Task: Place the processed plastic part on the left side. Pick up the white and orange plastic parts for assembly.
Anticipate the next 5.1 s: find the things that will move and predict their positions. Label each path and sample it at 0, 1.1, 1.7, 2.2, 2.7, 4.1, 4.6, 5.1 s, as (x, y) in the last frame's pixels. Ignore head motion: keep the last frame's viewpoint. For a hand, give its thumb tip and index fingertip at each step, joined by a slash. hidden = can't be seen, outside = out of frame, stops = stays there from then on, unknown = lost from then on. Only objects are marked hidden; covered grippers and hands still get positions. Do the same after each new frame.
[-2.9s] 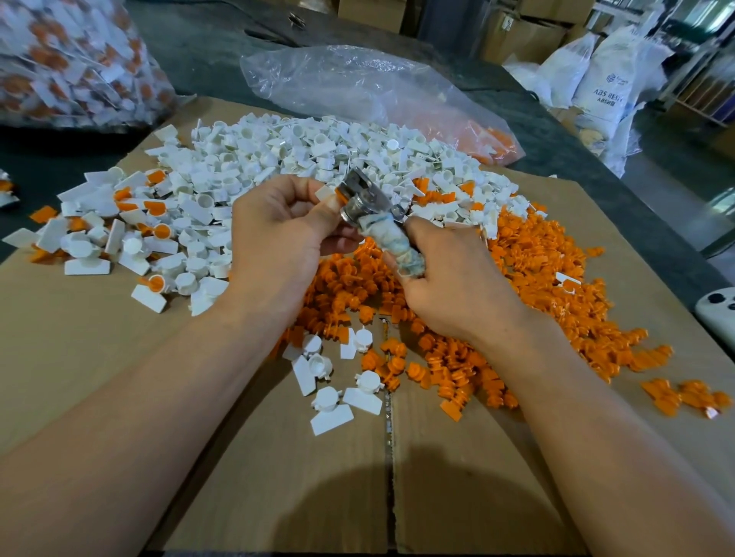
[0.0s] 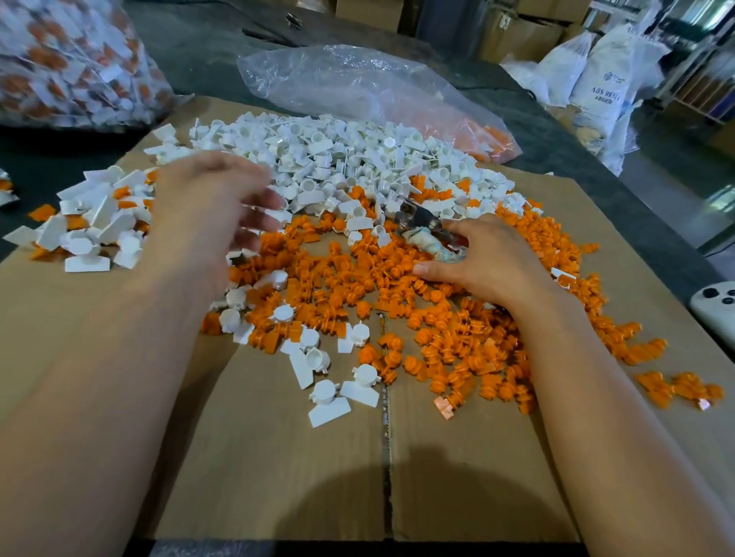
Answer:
pliers with cloth-wrapped handle: (434, 240) (519, 261) stops
white plastic part: (353, 336) (351, 333) (375, 241) (343, 211) (347, 221) (356, 227) stops
orange plastic cap: hidden hidden hidden hidden (408, 247) (374, 233) (370, 239) (372, 239)
left hand: (265, 172)/(264, 173) (333, 237)/(335, 232) (380, 252)/(378, 236) (351, 227)/(353, 209) (355, 236)/(370, 217) (357, 244)/(362, 235) (360, 246)/(366, 236) (364, 251)/(372, 237)
right hand: (408, 266)/(441, 219) (346, 335)/(342, 321) (367, 253)/(373, 239) (354, 312)/(351, 286) (403, 250)/(392, 242) (374, 241)/(371, 217) (370, 246)/(362, 221) (377, 245)/(366, 221)

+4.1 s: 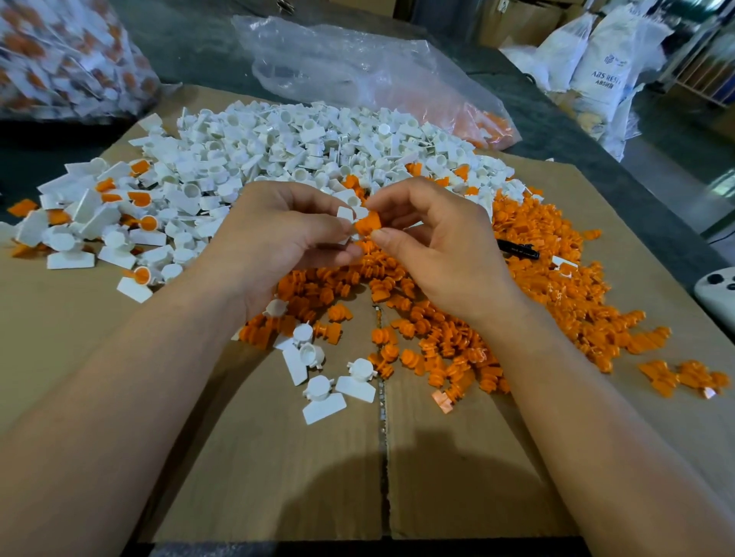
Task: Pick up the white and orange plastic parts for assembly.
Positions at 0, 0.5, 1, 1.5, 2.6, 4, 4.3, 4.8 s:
left hand: (350, 235)/(354, 225) (353, 236)/(358, 226) (358, 241)/(365, 227) (362, 235)/(367, 225) (365, 223)/(363, 218) stops
right hand: (367, 231)/(363, 206) (363, 236)/(355, 210) (370, 235)/(359, 210) (371, 233)/(361, 207) (352, 243)/(364, 179) (359, 234)/(357, 200) (361, 238)/(354, 195) (354, 236)/(359, 186)

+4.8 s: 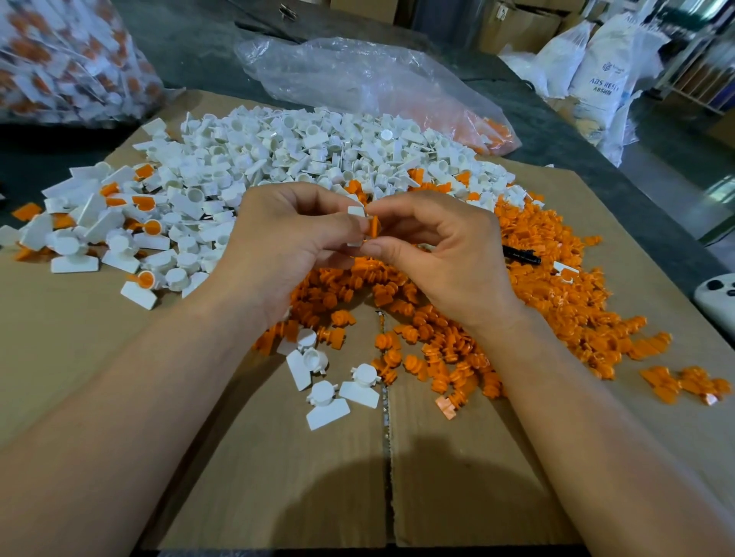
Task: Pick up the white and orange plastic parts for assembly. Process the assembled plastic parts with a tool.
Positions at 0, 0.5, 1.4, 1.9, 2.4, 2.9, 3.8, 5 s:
pliers with cloth-wrapped handle: (519, 255) (519, 255) (519, 255) (519, 255) (519, 255) (519, 255) (438, 242) (398, 208)
white plastic part: (356, 214) (358, 214) (360, 213) (360, 212) (358, 213) (354, 212) (353, 213) (314, 171)
orange plastic cap: (373, 226) (377, 227) (376, 228) (375, 228) (374, 229) (368, 226) (368, 226) (333, 170)
left hand: (370, 228)/(365, 223) (372, 232)/(370, 219) (371, 228)/(358, 205) (371, 229)/(357, 206) (372, 232)/(357, 207) (362, 229)/(364, 205) (358, 227)/(361, 205) (334, 174)/(324, 164)
right hand: (359, 241)/(364, 192) (365, 237)/(365, 199) (360, 240)/(365, 200) (358, 244)/(363, 207) (359, 244)/(360, 203) (445, 192)/(447, 177) (426, 268)/(452, 233) (398, 231)/(400, 192)

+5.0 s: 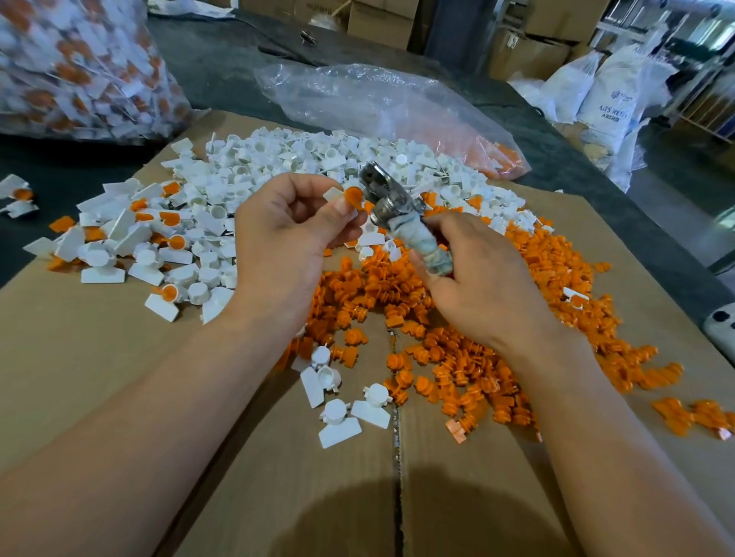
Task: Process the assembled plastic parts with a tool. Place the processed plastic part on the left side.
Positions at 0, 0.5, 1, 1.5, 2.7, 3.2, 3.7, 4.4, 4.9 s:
pliers with cloth-wrapped handle: (413, 233) (410, 238) (409, 240) (403, 243) (428, 242) (452, 247) (449, 252) (544, 291) (544, 291)
white plastic part: (335, 196) (339, 198) (340, 204) (336, 207) (290, 184) hidden hidden hidden hidden
orange plastic cap: (354, 196) (357, 200) (356, 206) (352, 208) (278, 170) hidden hidden hidden hidden
white plastic part: (338, 425) (338, 425) (338, 425) (338, 425) (338, 425) (338, 425) (338, 425) (338, 425) (361, 348)
left hand: (354, 199)/(345, 191) (354, 202)/(352, 194) (353, 206)/(352, 200) (349, 208)/(349, 206) (291, 179)/(283, 173) (138, 181)/(158, 179) (319, 207)/(326, 210) (321, 209)/(334, 209) (328, 217)/(338, 216)
right hand: (412, 254)/(414, 216) (407, 256)/(420, 247) (401, 263)/(422, 256) (395, 269)/(410, 263) (410, 265)/(446, 239) (427, 269)/(464, 228) (427, 270)/(460, 237) (328, 447)/(290, 399) (354, 306)/(337, 289)

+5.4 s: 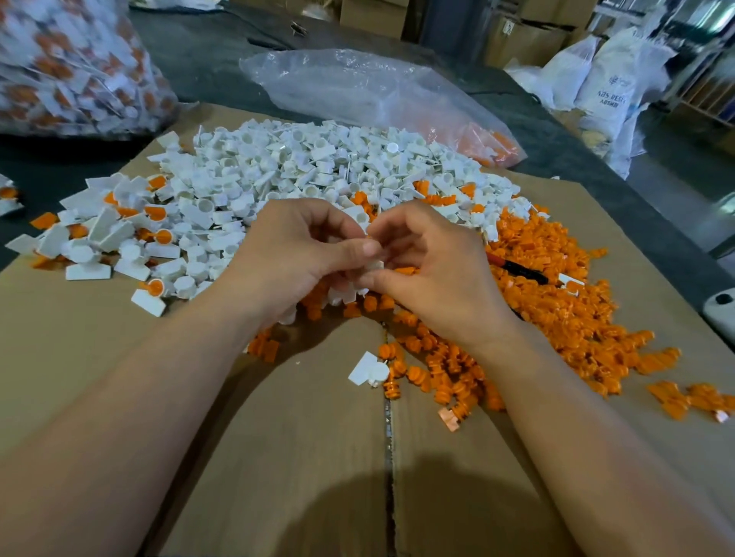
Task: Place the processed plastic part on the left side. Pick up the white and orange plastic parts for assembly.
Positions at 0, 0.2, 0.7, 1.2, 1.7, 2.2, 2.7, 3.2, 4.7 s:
white plastic part: (371, 264) (353, 217) (357, 224) (350, 233) (345, 239) (366, 229) (375, 231) (376, 241) (360, 229)
orange plastic cap: hidden hidden hidden (407, 220) (395, 226) (383, 232) (387, 233) (387, 242) (377, 241)
left hand: (386, 248)/(366, 244) (354, 233)/(351, 211) (363, 253)/(361, 202) (376, 264)/(368, 218) (382, 261)/(367, 223) (375, 250)/(386, 211) (395, 259)/(389, 216) (398, 268)/(386, 227) (371, 249)/(370, 237)
right hand: (351, 274)/(363, 234) (366, 254)/(381, 249) (357, 290)/(369, 287) (407, 222)/(393, 214) (393, 216)/(393, 215) (384, 227)/(393, 230) (387, 229)/(397, 241) (382, 235)/(389, 253) (367, 248)/(376, 195)

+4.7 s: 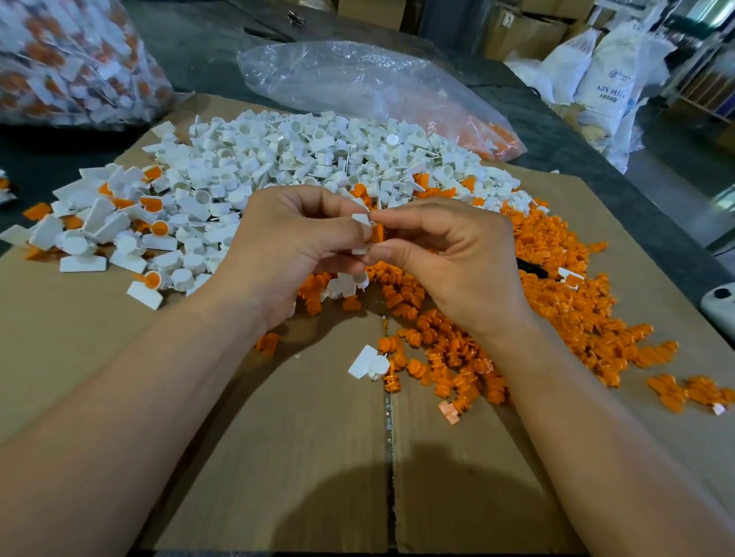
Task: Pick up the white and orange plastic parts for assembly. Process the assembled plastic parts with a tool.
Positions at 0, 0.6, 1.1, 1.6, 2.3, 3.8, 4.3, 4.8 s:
pliers with cloth-wrapped handle: (531, 268) (531, 268) (531, 268) (531, 268) (531, 268) (450, 248) (474, 175) (408, 204)
white plastic part: (361, 222) (356, 217) (359, 217) (362, 221) (363, 222) (357, 219) (345, 199) (316, 175)
orange plastic cap: (378, 233) (372, 228) (375, 229) (377, 231) (377, 232) (371, 229) (363, 205) (335, 177)
left hand: (371, 242)/(371, 230) (363, 233)/(360, 218) (369, 234)/(359, 223) (373, 236)/(362, 224) (372, 238)/(364, 228) (366, 232)/(358, 220) (360, 213)/(349, 199) (335, 179)/(323, 172)
right hand: (367, 240)/(377, 186) (375, 243)/(380, 179) (372, 242)/(370, 192) (373, 243)/(368, 206) (363, 248)/(367, 219) (443, 287)/(471, 228) (487, 224)/(483, 194) (408, 236)/(417, 185)

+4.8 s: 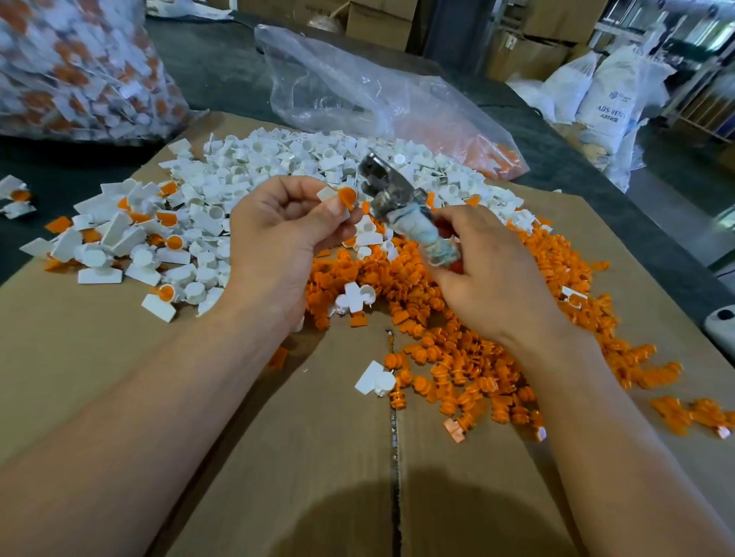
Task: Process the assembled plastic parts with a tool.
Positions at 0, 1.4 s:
pliers with cloth-wrapped handle: (416, 224) (391, 233)
right hand: (415, 254)/(424, 205) (384, 266)/(410, 255)

